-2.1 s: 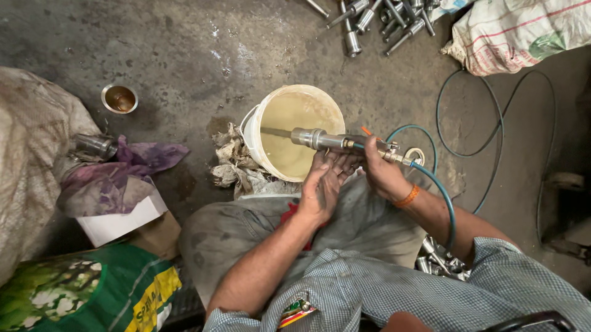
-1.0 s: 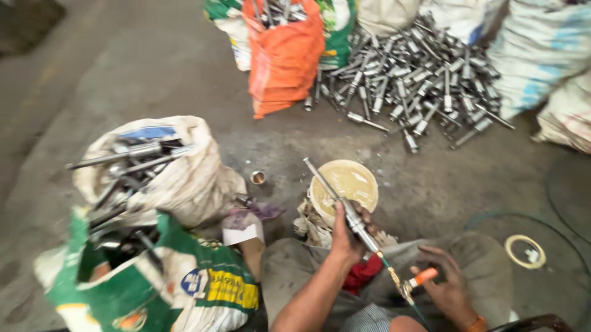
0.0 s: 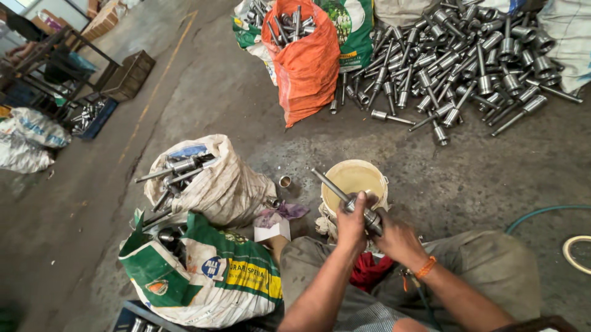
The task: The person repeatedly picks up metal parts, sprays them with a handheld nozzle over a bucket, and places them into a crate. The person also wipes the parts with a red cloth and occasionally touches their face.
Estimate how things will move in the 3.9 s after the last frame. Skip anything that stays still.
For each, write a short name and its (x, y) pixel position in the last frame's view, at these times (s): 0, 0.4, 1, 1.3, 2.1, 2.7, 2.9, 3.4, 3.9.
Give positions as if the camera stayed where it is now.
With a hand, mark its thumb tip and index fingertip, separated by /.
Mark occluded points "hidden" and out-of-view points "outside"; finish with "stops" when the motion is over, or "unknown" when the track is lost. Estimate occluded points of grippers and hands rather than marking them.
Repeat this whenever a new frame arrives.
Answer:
steel air nozzle with orange valve and hose: (376, 225) (368, 241) (367, 239) (373, 231) (383, 221) (378, 222) (383, 223) (451, 244) hidden
steel part with long stem: (347, 199) (338, 208) (342, 210) (348, 197) (357, 150) hidden hidden hidden hidden
left hand: (365, 196)/(363, 194) (359, 215)/(344, 191) (352, 211)/(338, 188) (348, 210)/(340, 188) (363, 147)/(362, 147) (352, 72)/(335, 59) (326, 142)/(324, 134) outside/(222, 321) outside
right hand: (373, 234)/(378, 208) (357, 249)/(357, 228) (362, 247)/(366, 224) (366, 239)/(372, 222) (380, 233)/(387, 216) (377, 236)/(386, 216) (380, 234)/(392, 219) (422, 227)/(434, 218) unknown

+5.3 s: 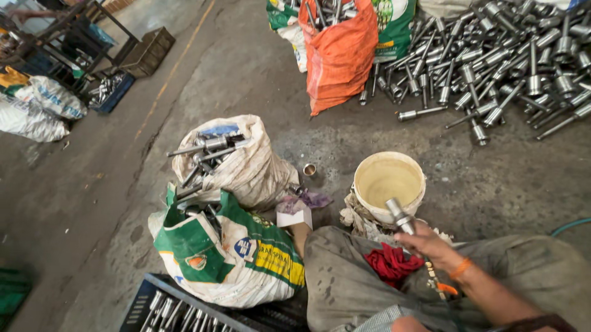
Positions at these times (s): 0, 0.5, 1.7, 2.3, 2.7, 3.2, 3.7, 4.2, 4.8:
steel air nozzle with orange valve and hose: (402, 219) (384, 261) (386, 268) (388, 267) (391, 250) (399, 240) (444, 211) (479, 245) (467, 280)
steel part with long stem: hidden (330, 247) (349, 251) (350, 249) (363, 227) (372, 206) (442, 172) (476, 202) (440, 230)
left hand: (203, 303)/(189, 301) (325, 244)/(323, 241) (320, 237)/(318, 230) (325, 227)/(321, 230) (349, 209)/(341, 197) (398, 202)/(381, 190) (449, 295)/(451, 273) (461, 276)/(453, 271) (452, 245)/(466, 261)
right hand: (397, 237)/(397, 231) (382, 275)/(379, 243) (386, 285)/(375, 255) (385, 282)/(375, 251) (385, 263)/(385, 234) (390, 254)/(388, 228) (426, 216)/(429, 216) (460, 255)/(465, 252) (488, 296)/(487, 276)

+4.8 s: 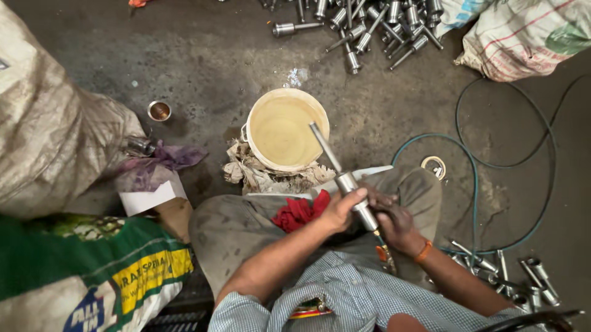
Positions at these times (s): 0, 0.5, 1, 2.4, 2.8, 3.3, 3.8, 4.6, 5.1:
steel air nozzle with orange valve and hose: (366, 216) (343, 197) (336, 187) (345, 153) (340, 144) (327, 136) (318, 135) (330, 165) (319, 182)
steel part with long stem: (339, 172) (314, 164) (304, 159) (303, 139) (298, 132) (288, 130) (283, 131) (293, 142) (287, 144)
left hand: (362, 193)/(371, 204) (334, 179)/(355, 179) (321, 168)/(349, 172) (323, 157)/(341, 150) (317, 157)/(336, 143) (307, 153)/(327, 135) (302, 148)/(322, 133) (297, 152)/(328, 149) (295, 151)/(313, 160)
right hand: (373, 221)/(372, 204) (358, 230)/(350, 199) (352, 232)/(340, 191) (386, 152)/(349, 156) (388, 143)/(344, 153) (373, 130)/(339, 144) (359, 126)/(332, 143) (363, 178)/(353, 164) (362, 217)/(371, 205)

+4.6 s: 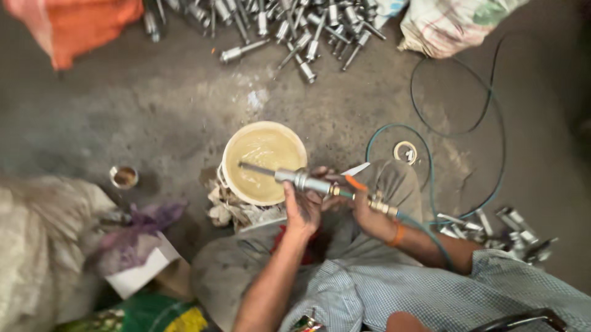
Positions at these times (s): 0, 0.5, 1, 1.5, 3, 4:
steel air nozzle with orange valve and hose: (318, 185) (312, 206) (361, 225) (309, 201) (308, 196) (301, 182)
steel part with long stem: (276, 173) (272, 178) (349, 197) (289, 178) (276, 175) hidden
left hand: (283, 183)/(311, 171) (281, 183)/(300, 186) (372, 226)/(365, 197) (321, 178)/(317, 173) (278, 184)/(255, 162) outside
right hand: (352, 192)/(338, 177) (359, 224)/(364, 211) (360, 220)/(340, 235) (306, 220)/(299, 215) (310, 209)/(305, 184) (309, 197)/(305, 178)

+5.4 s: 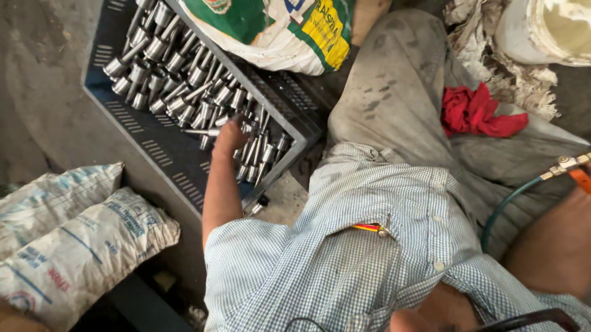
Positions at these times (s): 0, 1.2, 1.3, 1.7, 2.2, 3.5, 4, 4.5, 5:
steel air nozzle with orange valve and hose: (584, 158) (500, 85) (478, 89) (516, 85) (559, 94) (586, 105) (564, 171) (549, 181) (547, 141)
steel part with long stem: (231, 126) (225, 59) (374, 41) (545, 24) outside outside outside outside (580, 70)
left hand: (257, 125)/(249, 111) (247, 53)/(270, 29) (385, 29)/(409, 26) outside outside (495, 189)/(516, 177) (554, 155)/(571, 142) outside (581, 116)/(578, 134)
right hand: outside (472, 104)/(507, 65) (451, 108)/(485, 70) (494, 100)/(539, 69) (528, 102)/(562, 63) (547, 93)/(573, 83) (531, 171)/(534, 169) (513, 187)/(525, 179) (523, 176)/(561, 164)

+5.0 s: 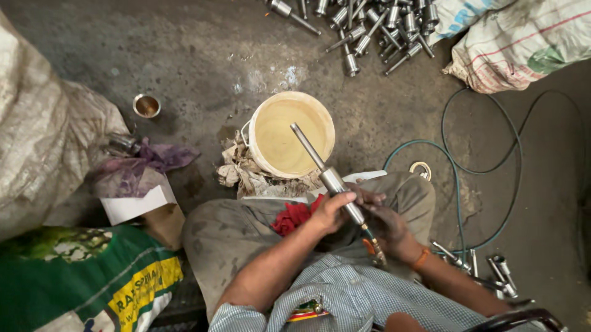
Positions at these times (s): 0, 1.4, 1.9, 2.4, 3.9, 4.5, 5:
steel air nozzle with orange valve and hose: (352, 210) (341, 194) (345, 182) (350, 168) (321, 150) (335, 166) (345, 195)
steel part with long stem: (324, 170) (308, 162) (307, 153) (307, 147) (285, 142) (295, 148) (316, 149)
left hand: (352, 197)/(359, 203) (326, 176)/(358, 177) (324, 167)/(355, 165) (325, 162)/(347, 157) (300, 148)/(322, 140) (309, 154)/(333, 156) (327, 172)/(348, 179)
right hand: (363, 230)/(368, 211) (357, 242)/(347, 199) (379, 215)/(362, 187) (393, 179)/(358, 165) (350, 149)/(335, 144) (369, 182)/(363, 162) (386, 235)/(397, 221)

